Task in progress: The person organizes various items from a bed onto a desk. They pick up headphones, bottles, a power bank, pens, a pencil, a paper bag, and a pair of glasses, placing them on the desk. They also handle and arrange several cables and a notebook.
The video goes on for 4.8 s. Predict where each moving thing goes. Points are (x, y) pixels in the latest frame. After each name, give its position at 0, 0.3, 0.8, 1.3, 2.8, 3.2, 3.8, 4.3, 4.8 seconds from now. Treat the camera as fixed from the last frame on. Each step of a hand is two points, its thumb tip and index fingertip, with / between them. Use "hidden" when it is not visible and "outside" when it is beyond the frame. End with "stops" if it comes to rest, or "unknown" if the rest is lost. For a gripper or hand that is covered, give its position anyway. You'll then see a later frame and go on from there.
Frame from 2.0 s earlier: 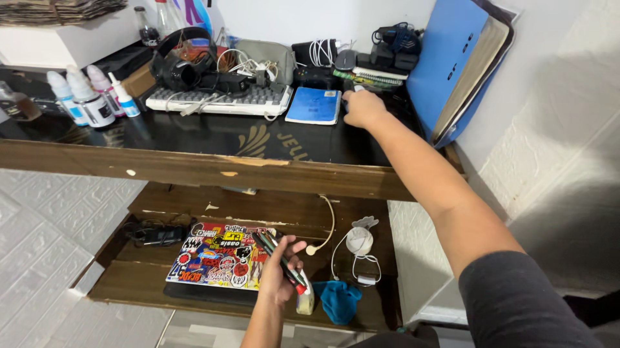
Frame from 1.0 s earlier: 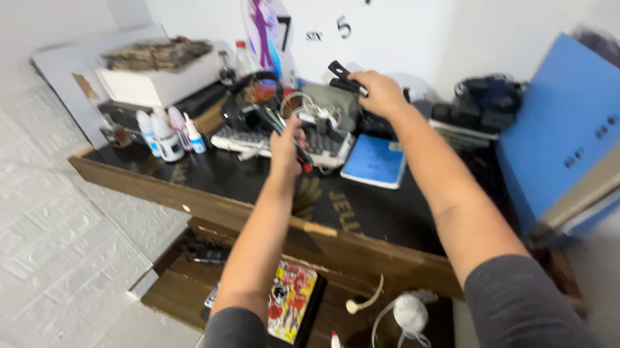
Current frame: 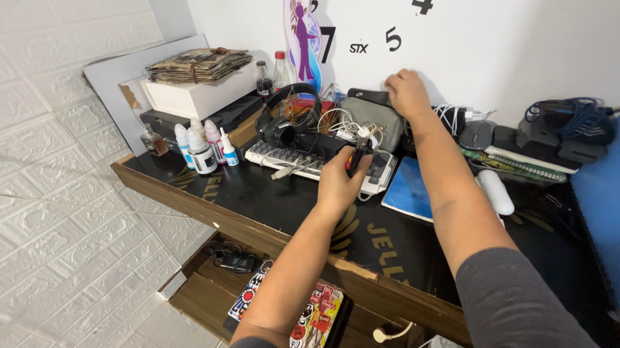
bunch of pens and pencils: (356, 158) (344, 152) (331, 168) (371, 174) (442, 178) (419, 172) (414, 174) (406, 184) (406, 184)
small blue spiral notebook: (411, 189) (411, 189) (411, 189) (411, 189) (431, 195) (439, 196) stops
left hand: (370, 157)/(359, 158) (360, 152)/(353, 157) (334, 147)/(352, 147) (367, 159)/(376, 163) (443, 201)/(443, 182) (407, 183)/(412, 176) (404, 188)/(404, 186) (419, 196)/(403, 188) (344, 306)/(351, 298)
right hand: (389, 88)/(387, 84) (376, 99)/(377, 89) (344, 192)/(350, 172) (373, 192)/(369, 178) (448, 190)/(440, 175) (466, 194)/(466, 191) (471, 192)/(471, 189) (457, 184)/(461, 184) outside

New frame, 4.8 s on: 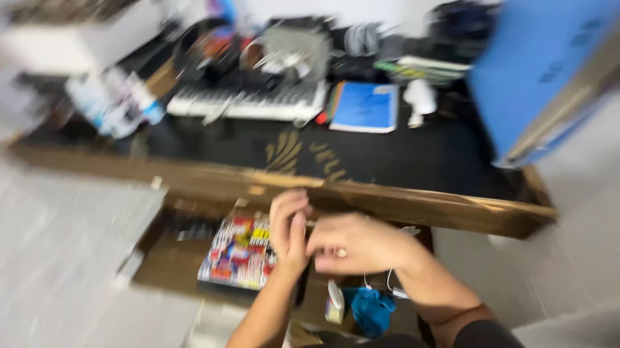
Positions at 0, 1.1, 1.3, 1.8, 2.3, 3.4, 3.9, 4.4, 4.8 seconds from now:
left hand: (298, 213)/(302, 203) outside outside unknown
right hand: (320, 266)/(317, 253) outside outside outside unknown

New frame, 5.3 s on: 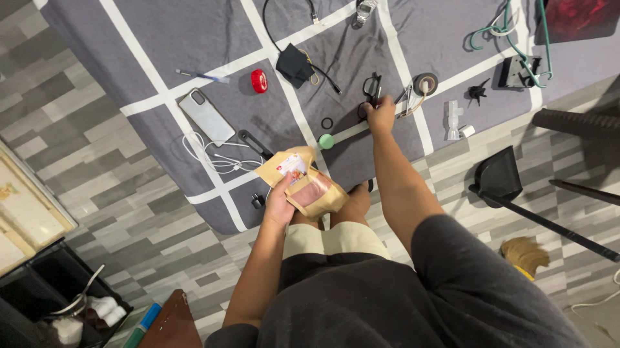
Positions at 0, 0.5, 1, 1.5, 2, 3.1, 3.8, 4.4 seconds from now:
brown paper pouch: (302, 183) (367, 192) (594, 285) outside outside outside outside outside
long black slotted bar: (258, 147) (356, 123) outside outside outside outside outside outside
black-framed glasses: (371, 96) (446, 180) (566, 327) outside hidden outside stops
left hand: (287, 174)/(294, 164) (360, 171)/(369, 169) (611, 267)/(608, 263) outside outside outside outside outside
right hand: (367, 104)/(380, 103) (438, 193)/(442, 191) (564, 335)/(559, 327) outside outside outside outside outside

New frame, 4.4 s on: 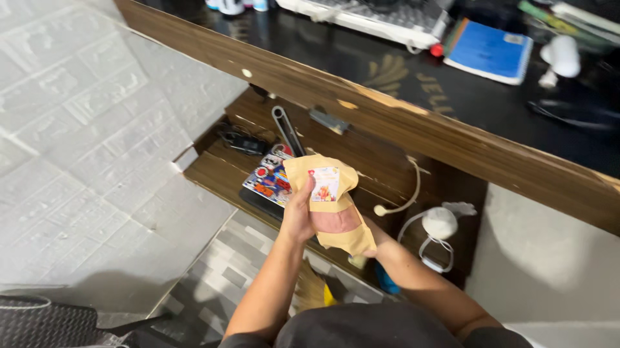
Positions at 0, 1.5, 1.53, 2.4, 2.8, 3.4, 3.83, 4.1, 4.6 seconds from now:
brown paper pouch: (328, 203) (199, 170) (197, 167) outside outside outside outside outside outside
long black slotted bar: (290, 135) (186, 8) stops
left hand: (309, 177)/(321, 167) (182, 156)/(200, 148) (179, 152)/(197, 145) outside outside outside outside outside outside
right hand: (336, 215)/(324, 206) (194, 41)/(195, 32) (195, 53)/(195, 45) (283, 52)/(297, 25) (288, 63)/(297, 45) (286, 57)/(295, 35) (286, 61)/(296, 39) (287, 59)/(296, 39) (280, 57)/(288, 41)

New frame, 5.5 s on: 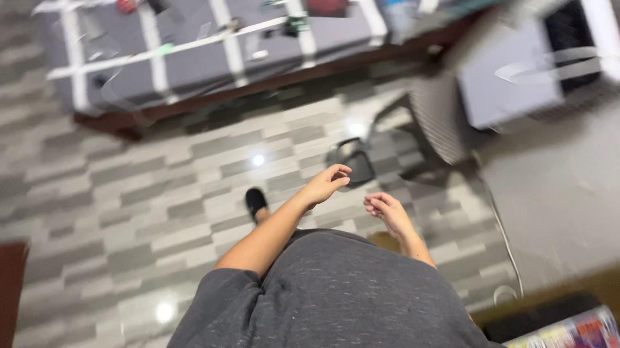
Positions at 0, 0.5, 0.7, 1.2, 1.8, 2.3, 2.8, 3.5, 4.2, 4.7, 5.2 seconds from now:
square black device: (294, 26) (294, 26) (294, 26) (294, 26) (307, 34) (260, 29) (197, 37) (168, 71) (142, 105) outside (307, 54)
roll of black tape: (233, 24) (233, 24) (233, 24) (233, 24) (241, 20) outside hidden hidden hidden hidden hidden
clear plastic piece: hidden (258, 46) (258, 46) (258, 46) (258, 46) (260, 47) (262, 47) (180, 60) (103, 76) outside (325, 76)
small white charger plug: (260, 54) (260, 54) (260, 54) (260, 54) (260, 54) hidden hidden hidden hidden outside (309, 77)
small black charger plug: (99, 81) (99, 81) (99, 81) (99, 81) (99, 81) (99, 81) (99, 81) (99, 81) (105, 77) outside (310, 61)
left hand: (348, 181)/(350, 172) (185, 120)/(187, 114) (175, 109)/(178, 105) (211, 71)/(214, 71) (246, 35)/(252, 31) (231, 3)/(233, 7) (198, 42)/(203, 52) (169, 74)/(178, 83) (141, 106)/(151, 112) outside (304, 51)/(316, 60)
right hand: (374, 201)/(368, 199) (252, 114)/(252, 117) (239, 96)/(239, 98) (282, 53)/(290, 52) (307, 48)/(315, 51) (270, 46)/(271, 46) (257, 53)/(272, 44) (179, 64)/(179, 61) (109, 80)/(105, 75) outside (313, 65)/(322, 58)

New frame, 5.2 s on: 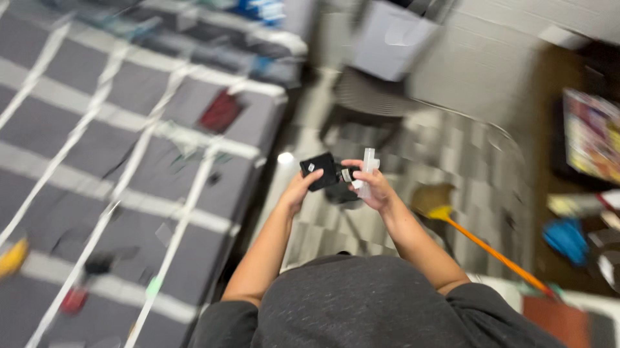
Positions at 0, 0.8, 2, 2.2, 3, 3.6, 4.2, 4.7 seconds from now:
square black device: (319, 171) (562, 175) outside outside stops
clear plastic piece: (368, 171) (612, 208) outside outside outside outside outside outside
small white charger plug: (357, 184) (580, 213) outside outside outside stops
small black charger plug: (347, 175) (588, 195) outside outside stops
left hand: (321, 173)/(322, 167) (574, 161)/(558, 173) outside outside outside outside outside outside
right hand: (354, 175)/(344, 163) (594, 201)/(583, 190) outside outside outside outside outside outside

